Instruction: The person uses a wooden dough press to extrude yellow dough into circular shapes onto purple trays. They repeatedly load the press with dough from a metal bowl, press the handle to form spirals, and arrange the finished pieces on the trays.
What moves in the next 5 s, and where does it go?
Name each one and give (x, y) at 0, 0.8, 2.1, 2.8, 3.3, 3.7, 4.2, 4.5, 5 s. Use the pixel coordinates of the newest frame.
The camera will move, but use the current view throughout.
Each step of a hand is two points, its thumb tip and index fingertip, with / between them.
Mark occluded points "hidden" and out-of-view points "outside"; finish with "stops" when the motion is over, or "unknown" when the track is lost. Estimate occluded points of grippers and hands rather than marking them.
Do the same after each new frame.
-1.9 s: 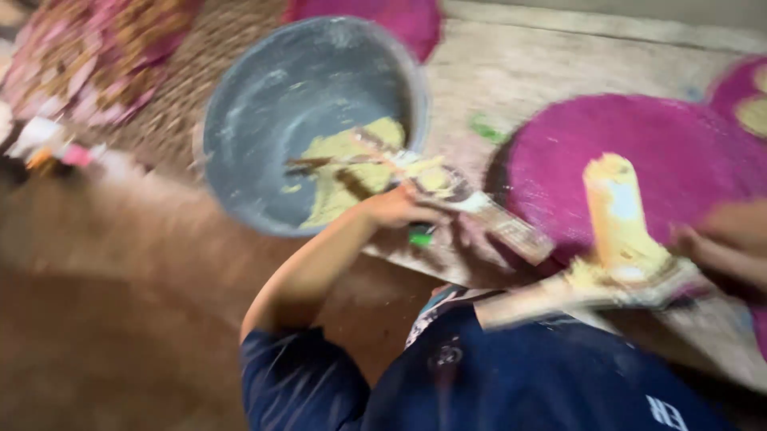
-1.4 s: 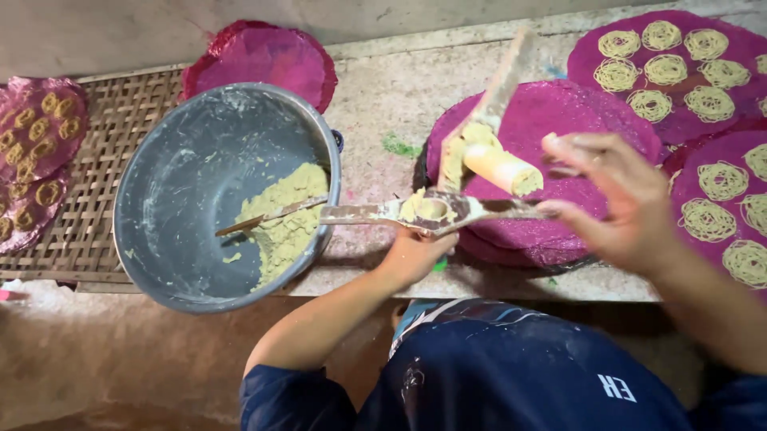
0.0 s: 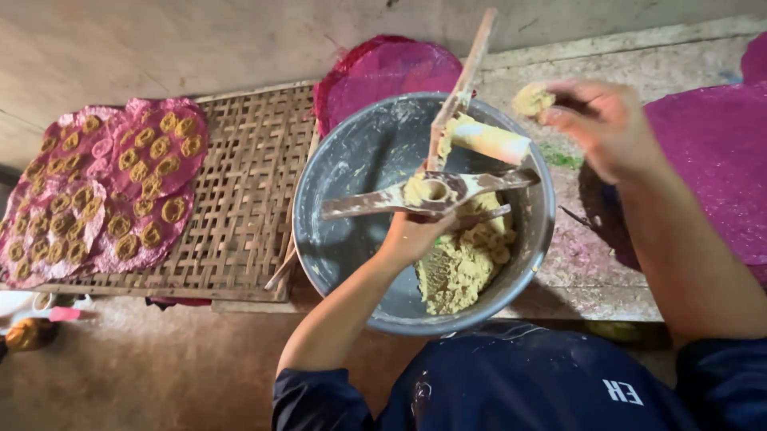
small lump of yellow dough: (532, 102) (471, 157) (478, 179) (491, 157) (547, 114) (520, 129) (436, 197) stops
left hand: (455, 212)/(436, 170) (465, 207)/(429, 146) (431, 224)/(446, 211) (431, 216)/(442, 205) (450, 224)/(422, 151) (447, 224)/(425, 148) (451, 214)/(440, 159) (449, 207)/(433, 153) (450, 212)/(433, 151)
right hand: (535, 118)/(529, 97) (485, 168)/(482, 152) (466, 193)/(469, 149) (504, 159)/(498, 143) (538, 127)/(545, 101) (515, 130)/(512, 125) (471, 218)/(439, 203) (472, 218)/(457, 195) (441, 221)/(435, 204)

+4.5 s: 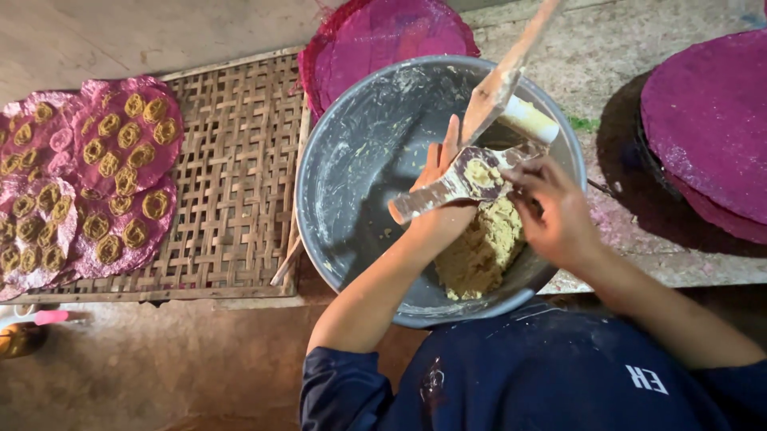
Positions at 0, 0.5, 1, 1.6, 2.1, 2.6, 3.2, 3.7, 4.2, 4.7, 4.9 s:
wooden dough press: (479, 165) (483, 169) (429, 145) (406, 147) (412, 153) (409, 152) (410, 143) (397, 136) (404, 133) (406, 139) (403, 131)
flat wooden spatula: hidden hidden (469, 216) (493, 160) (461, 156) (412, 150) stops
small lump of yellow dough: (482, 175) (485, 178) (430, 148) (407, 148) (414, 158) (411, 155) (412, 144) (398, 137) (405, 134) (406, 143) (404, 135)
left hand: (493, 189)/(473, 130) (491, 193)/(466, 126) (453, 153)/(416, 110) (430, 150)/(381, 108) (434, 161)/(401, 123) (432, 158)/(383, 110) (432, 152)/(396, 117) (421, 139)/(385, 111) (429, 138)/(383, 97) (431, 141)/(380, 102) (425, 136)/(378, 98)
right hand: (519, 198)/(501, 174) (492, 208)/(485, 189) (506, 183)/(493, 177) (451, 181)/(445, 178) (405, 247)/(421, 241) (478, 257)/(450, 261) (393, 253)/(391, 247) (470, 254)/(455, 235) (448, 313)/(408, 296) (442, 277)/(411, 255) (429, 231)/(417, 231)

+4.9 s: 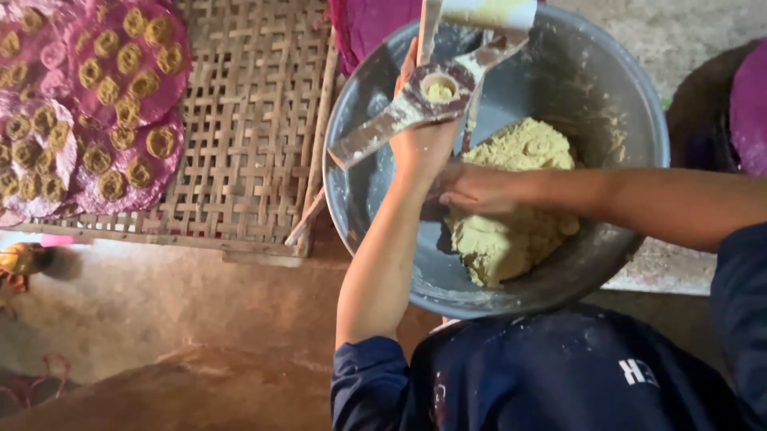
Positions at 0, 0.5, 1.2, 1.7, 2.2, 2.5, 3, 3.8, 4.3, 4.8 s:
wooden dough press: (439, 86) (430, 88) (436, 88) (477, 115) (506, 106) (494, 108) (504, 109) (495, 108) (461, 81) (427, 58)
flat wooden spatula: (472, 110) (497, 179) (525, 254) (626, 119) (649, 96) (625, 98) (637, 112) (631, 110) (507, 157) (519, 148)
left hand: (463, 94)/(414, 42) (459, 90)/(425, 61) (468, 90)/(438, 67) (516, 121)/(500, 41) (512, 129)/(510, 88) (505, 119)/(504, 89) (517, 133)/(509, 88) (502, 131)/(489, 63) (470, 102)/(441, 35) (447, 78)/(390, 36)
right hand: (447, 201)/(433, 199) (506, 176)/(524, 175) (553, 259)/(530, 260) (670, 126)/(637, 112) (598, 118)/(573, 104) (664, 104)/(626, 80) (559, 132)/(550, 111) (577, 137)/(556, 116) (536, 174)/(526, 151) (536, 167)/(520, 151)

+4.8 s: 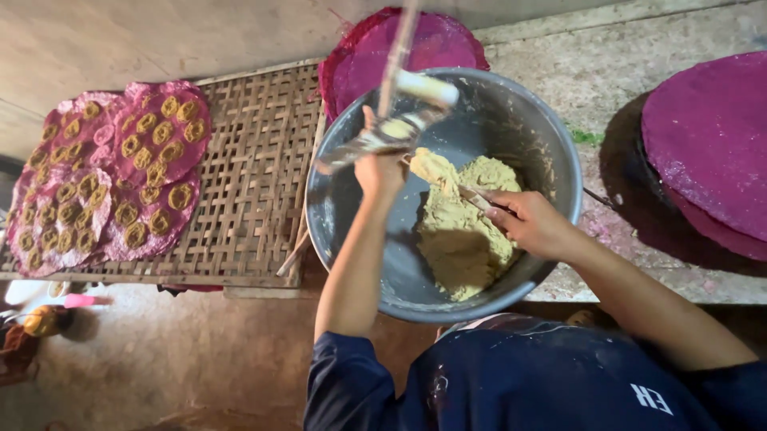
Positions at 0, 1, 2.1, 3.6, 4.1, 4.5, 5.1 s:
wooden dough press: (393, 125) outside (761, 167) outside (765, 145) (764, 136) (729, 127)
flat wooden spatula: (476, 199) (441, 226) stops
left hand: (410, 140)/(363, 108) (740, 249)/(755, 211) (653, 108)/(672, 110) (650, 95)/(675, 98) (661, 125)/(685, 140) (654, 188)/(647, 152) (622, 75)/(657, 82)
right hand: (487, 213)/(476, 201) outside outside outside outside outside outside

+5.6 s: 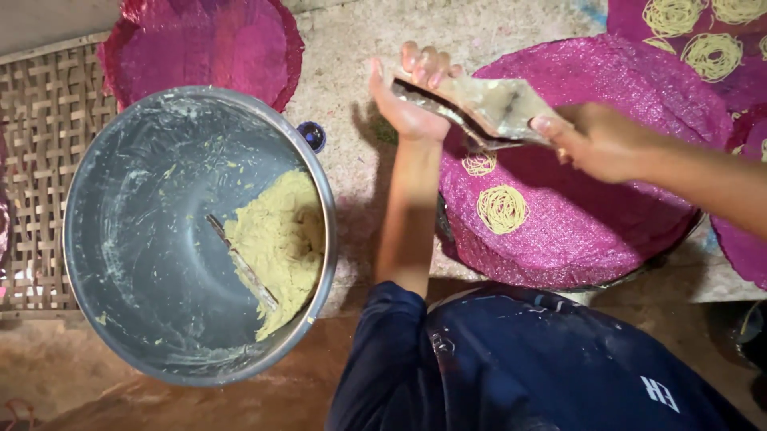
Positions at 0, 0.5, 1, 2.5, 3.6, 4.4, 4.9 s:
wooden dough press: (489, 110) (482, 102) (496, 85) (573, 59) (586, 67) (394, 417) (119, 359)
left hand: (373, 63)/(406, 74) (367, 54)/(403, 65) (397, 47)/(445, 39) (439, 175)/(437, 152) (432, 173)/(444, 147) (397, 424)/(414, 387) (89, 359)/(116, 334)
right hand: (541, 121)/(553, 146) (536, 112)/(552, 145) (556, 95)/(562, 115) (625, 93)/(596, 121) (633, 105)/(602, 134) outside/(501, 405) (239, 349)/(224, 330)

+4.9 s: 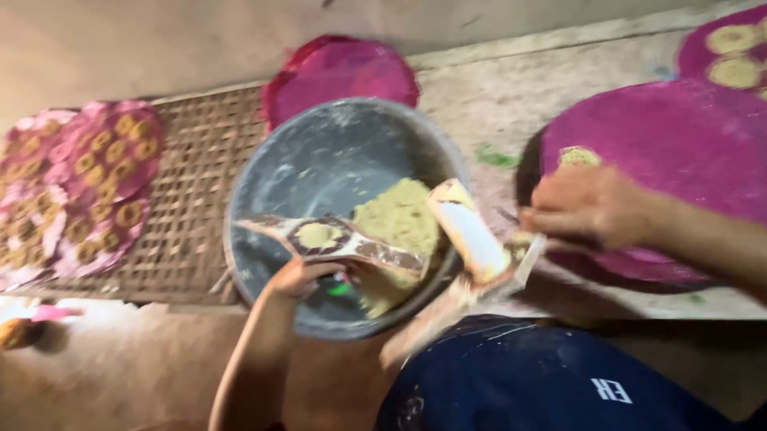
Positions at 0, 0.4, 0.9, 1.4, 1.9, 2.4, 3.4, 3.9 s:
wooden dough press: (401, 263) (336, 201) (303, 184) (300, 188) (309, 185) (371, 212) (353, 201) (352, 197)
flat wooden spatula: (381, 258) (381, 258) (426, 234) (373, 252) (433, 312) (453, 196) (420, 193) (416, 174)
left hand: (354, 273)/(368, 260) (342, 228)/(347, 222) (323, 196)/(325, 190) (327, 198)/(324, 196) (329, 192)/(305, 162) (383, 237)/(366, 179) (373, 219)/(358, 166) (370, 217)/(345, 155)
right hand: (545, 240)/(533, 222) (408, 180)/(395, 154) (381, 255)/(380, 247) (388, 297)/(389, 293) (446, 305)/(433, 305) (458, 197)/(453, 188) (436, 206)/(430, 191) (440, 203)/(437, 182)

